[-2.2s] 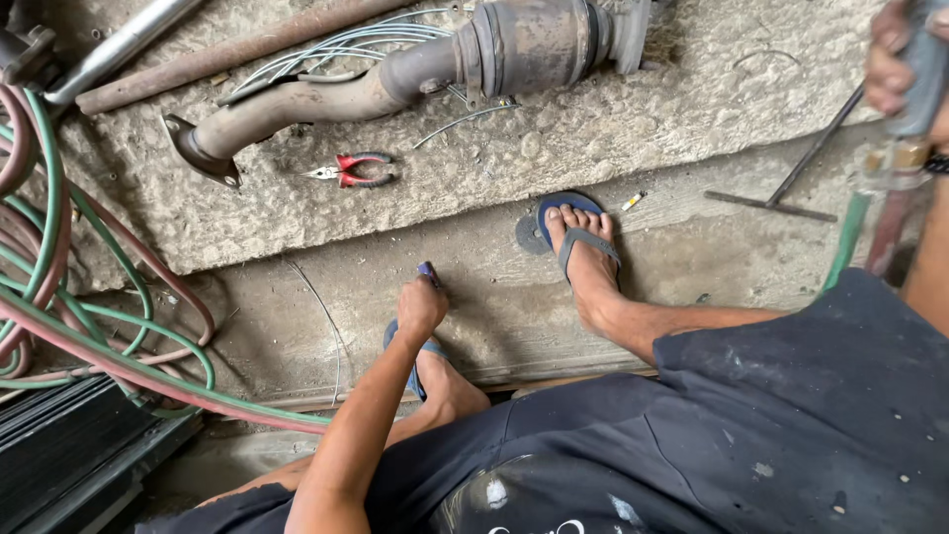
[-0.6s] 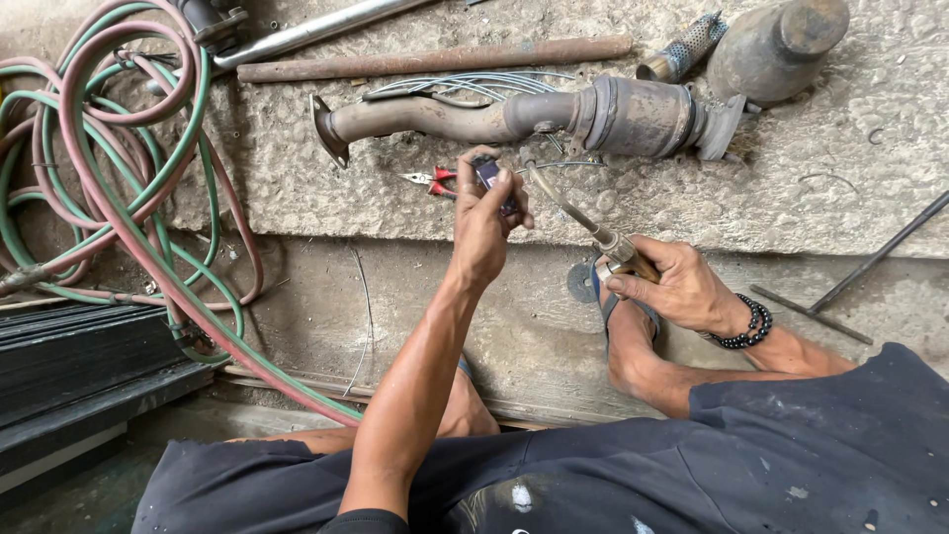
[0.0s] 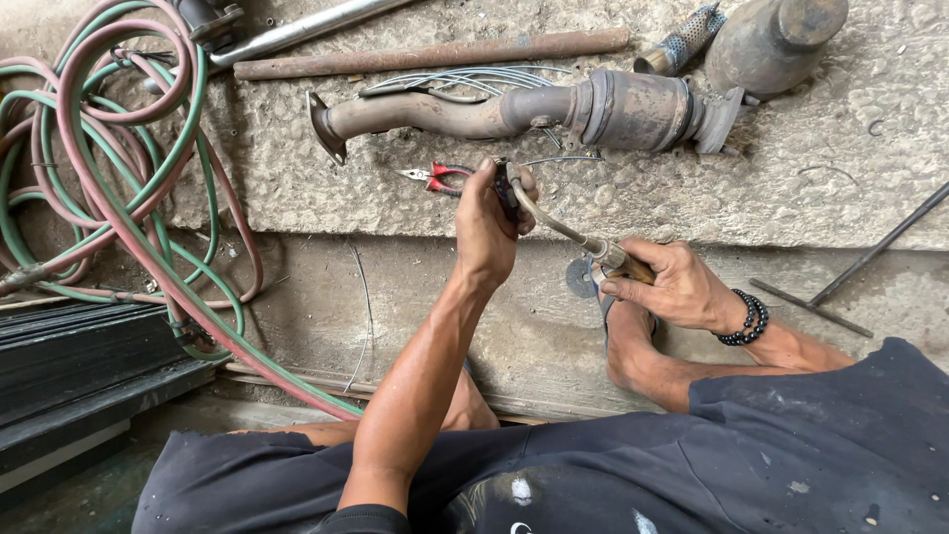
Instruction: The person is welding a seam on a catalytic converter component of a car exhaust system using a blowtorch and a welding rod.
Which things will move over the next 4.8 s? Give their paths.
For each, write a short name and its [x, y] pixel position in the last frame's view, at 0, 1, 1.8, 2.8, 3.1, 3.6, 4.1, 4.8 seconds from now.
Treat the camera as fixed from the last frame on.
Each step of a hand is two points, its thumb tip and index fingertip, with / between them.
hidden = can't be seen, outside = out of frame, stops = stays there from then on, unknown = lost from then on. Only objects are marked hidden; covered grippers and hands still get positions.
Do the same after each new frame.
brass gas welding torch: [615, 258] [624, 257] [621, 263] [765, 160] [743, 164] [734, 159] [732, 152] [733, 151]
purple lighter: [506, 188] [512, 192] [513, 198] [534, 179] [531, 182] [485, 193] [511, 134] [516, 131]
thin welding rod: [560, 159] [560, 159] [560, 159] [566, 158] [565, 162] [568, 135] [573, 96] [575, 96]
left hand: [484, 167]/[526, 184] [490, 173]/[529, 198] [492, 175]/[532, 200] [511, 185]/[521, 181] [522, 192]/[519, 189] [505, 212]/[507, 209] [528, 139]/[527, 136] [526, 136]/[535, 131]
right hand: [616, 295]/[625, 289] [625, 293]/[622, 276] [622, 293]/[623, 288] [778, 190]/[798, 219] [729, 196]/[753, 220] [716, 185]/[737, 207] [716, 177]/[737, 202] [711, 179]/[732, 200]

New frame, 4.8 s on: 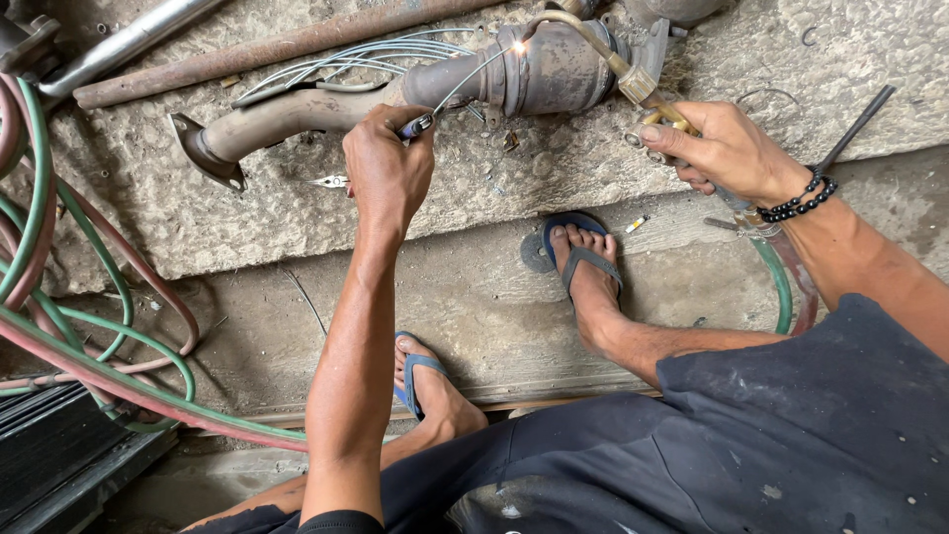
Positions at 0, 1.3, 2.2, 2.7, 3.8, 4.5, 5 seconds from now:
brass gas welding torch: [661, 107] [660, 105] [660, 105] [660, 105] [753, 103] stops
purple lighter: [415, 126] [417, 125] [417, 125] [418, 124] [516, 94] [529, 88] [530, 89]
thin welding rod: [470, 76] [471, 77] [471, 75] [471, 75] [557, 57] [573, 54] [572, 57]
left hand: [428, 130]/[437, 121] [429, 132]/[437, 119] [428, 130]/[438, 121] [427, 128]/[440, 122] [503, 112]/[521, 90] [513, 106]/[533, 83] [513, 109]/[535, 84]
right hand: [643, 144]/[670, 163] [647, 135]/[676, 160] [645, 139]/[673, 161] [645, 140]/[681, 159] [751, 119]/[753, 167] [736, 142]/[746, 158] [736, 141]/[754, 159]

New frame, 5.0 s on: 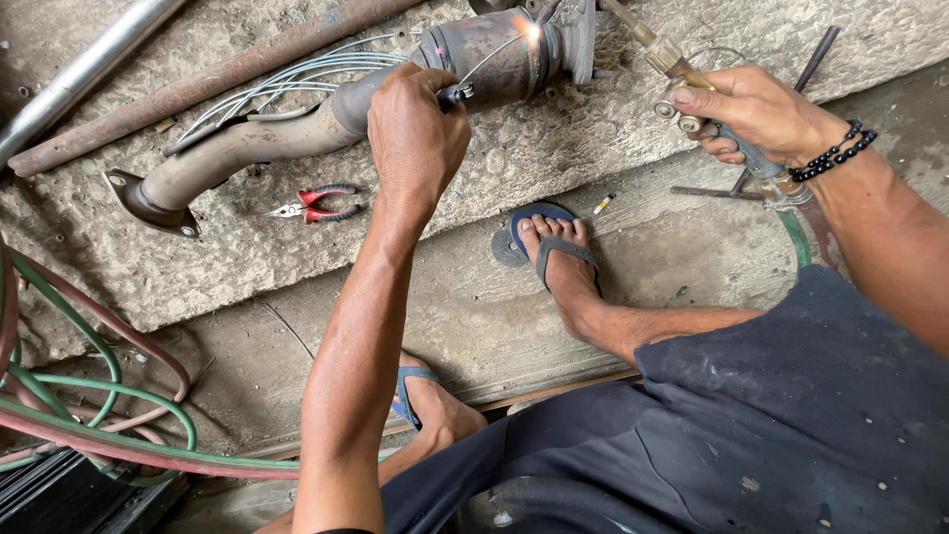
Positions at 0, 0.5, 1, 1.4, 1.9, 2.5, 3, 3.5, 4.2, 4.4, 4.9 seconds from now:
brass gas welding torch: [685, 74] [685, 73] [685, 74] [686, 72] [685, 73] [686, 71] [685, 72] [686, 71] [788, 40] [788, 43] [771, 48]
purple lighter: [454, 93] [455, 94] [453, 96] [449, 96] [414, 191] [344, 241] [419, 279] [454, 315] stops
thin welding rod: [491, 53] [491, 56] [489, 60] [485, 59] [431, 150] [390, 219] [382, 225] stops
exhaust pipe with catalytic converter: [359, 104] [359, 104] [359, 104] [359, 104] [359, 104] [359, 104] [359, 104] [359, 104] [359, 104] [377, 101] [382, 96]
left hand: [441, 117]/[460, 87] [442, 118]/[463, 87] [441, 120]/[462, 91] [434, 117]/[458, 104] [414, 201]/[431, 193] [353, 254]/[355, 248] [421, 296]/[427, 294] [444, 301]/[430, 315] [270, 196]/[253, 132] [241, 196]/[239, 123] [258, 195]/[249, 142]
right hand: [677, 113]/[699, 127] [681, 108]/[699, 127] [681, 108]/[697, 126] [682, 107]/[697, 127] [680, 108]/[696, 129] [682, 107]/[694, 130] [682, 106]/[697, 126] [683, 109]/[695, 125] [530, 243]/[531, 234] [527, 234]/[528, 228] [519, 238]/[532, 237]

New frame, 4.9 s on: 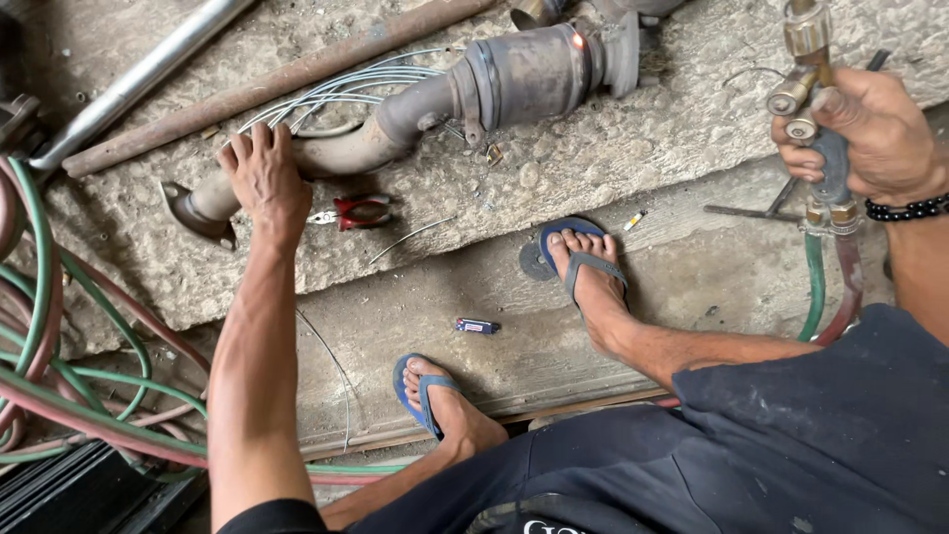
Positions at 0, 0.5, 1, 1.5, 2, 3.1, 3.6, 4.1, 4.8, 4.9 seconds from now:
brass gas welding torch: [811, 74] [781, 82] [675, 109] [642, 131] [593, 177] [569, 175] stops
thin welding rod: [411, 234] [411, 234] [411, 234] [411, 234] [418, 231] [422, 149] stops
exhaust pipe with catalytic converter: [415, 110] [404, 116] [394, 114] stops
left hand: [289, 201]/[283, 150] [292, 250]/[312, 206] [284, 227]/[297, 167] [388, 268]/[367, 283] [384, 272]/[387, 265] [400, 209]/[403, 204] stops
right hand: [544, 254]/[556, 252] [542, 254]/[556, 252] [680, 118]/[654, 153] [651, 140]/[624, 172] [577, 191]/[596, 217] [560, 195]/[585, 212] [559, 197]/[585, 215] stops

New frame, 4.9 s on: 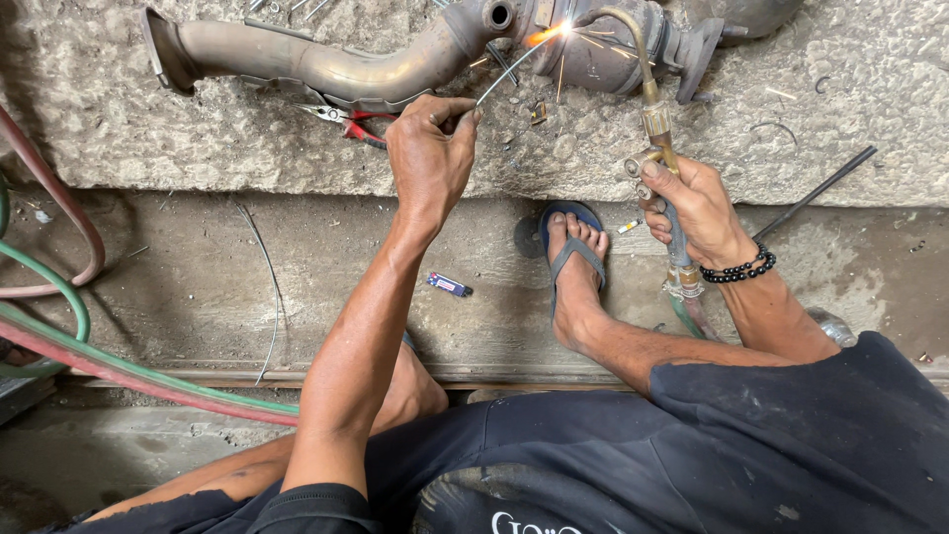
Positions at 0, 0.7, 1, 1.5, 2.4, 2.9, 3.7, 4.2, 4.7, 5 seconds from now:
right hand: [643, 175]/[661, 198] [643, 174]/[656, 195] [643, 174]/[656, 195] [641, 174]/[658, 196] [641, 172]/[657, 197] [640, 172]/[654, 194] [640, 163]/[643, 192] stops

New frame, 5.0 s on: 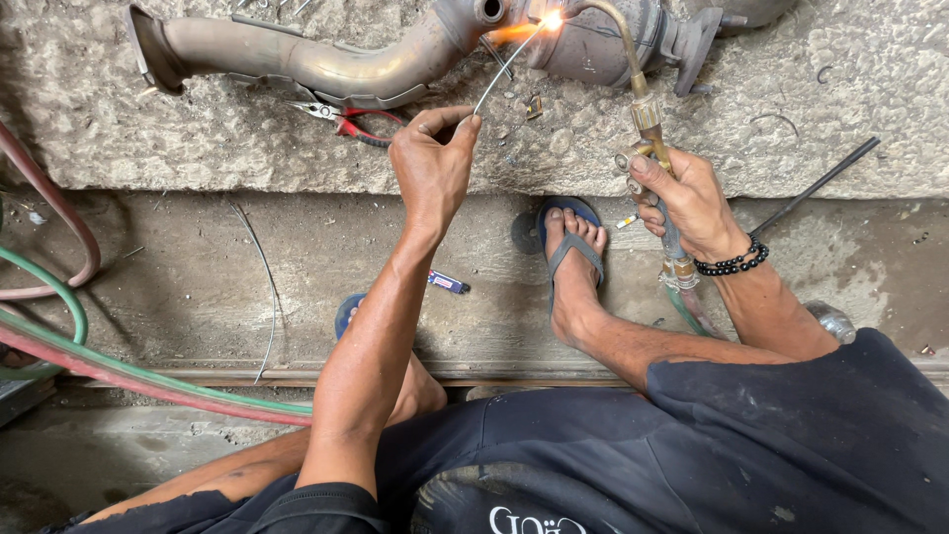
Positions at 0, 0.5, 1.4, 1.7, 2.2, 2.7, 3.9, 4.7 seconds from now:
brass gas welding torch: [652, 139] [652, 139] [654, 138] [707, 141] [738, 175] [743, 165] stops
thin welding rod: [504, 68] [504, 67] [511, 74] [543, 79] [610, 87] [627, 85] stops
left hand: [473, 128]/[475, 116] [471, 128]/[475, 113] [476, 137]/[478, 125] [500, 142]/[500, 129] [569, 157]/[564, 143] [574, 149]/[575, 140] [586, 142]/[590, 133] [584, 141]/[588, 133]
right hand: [635, 162]/[638, 188] [636, 162]/[639, 189] [637, 160]/[640, 189] [691, 152]/[675, 189] [722, 195]/[715, 221] [730, 185]/[729, 207] stops

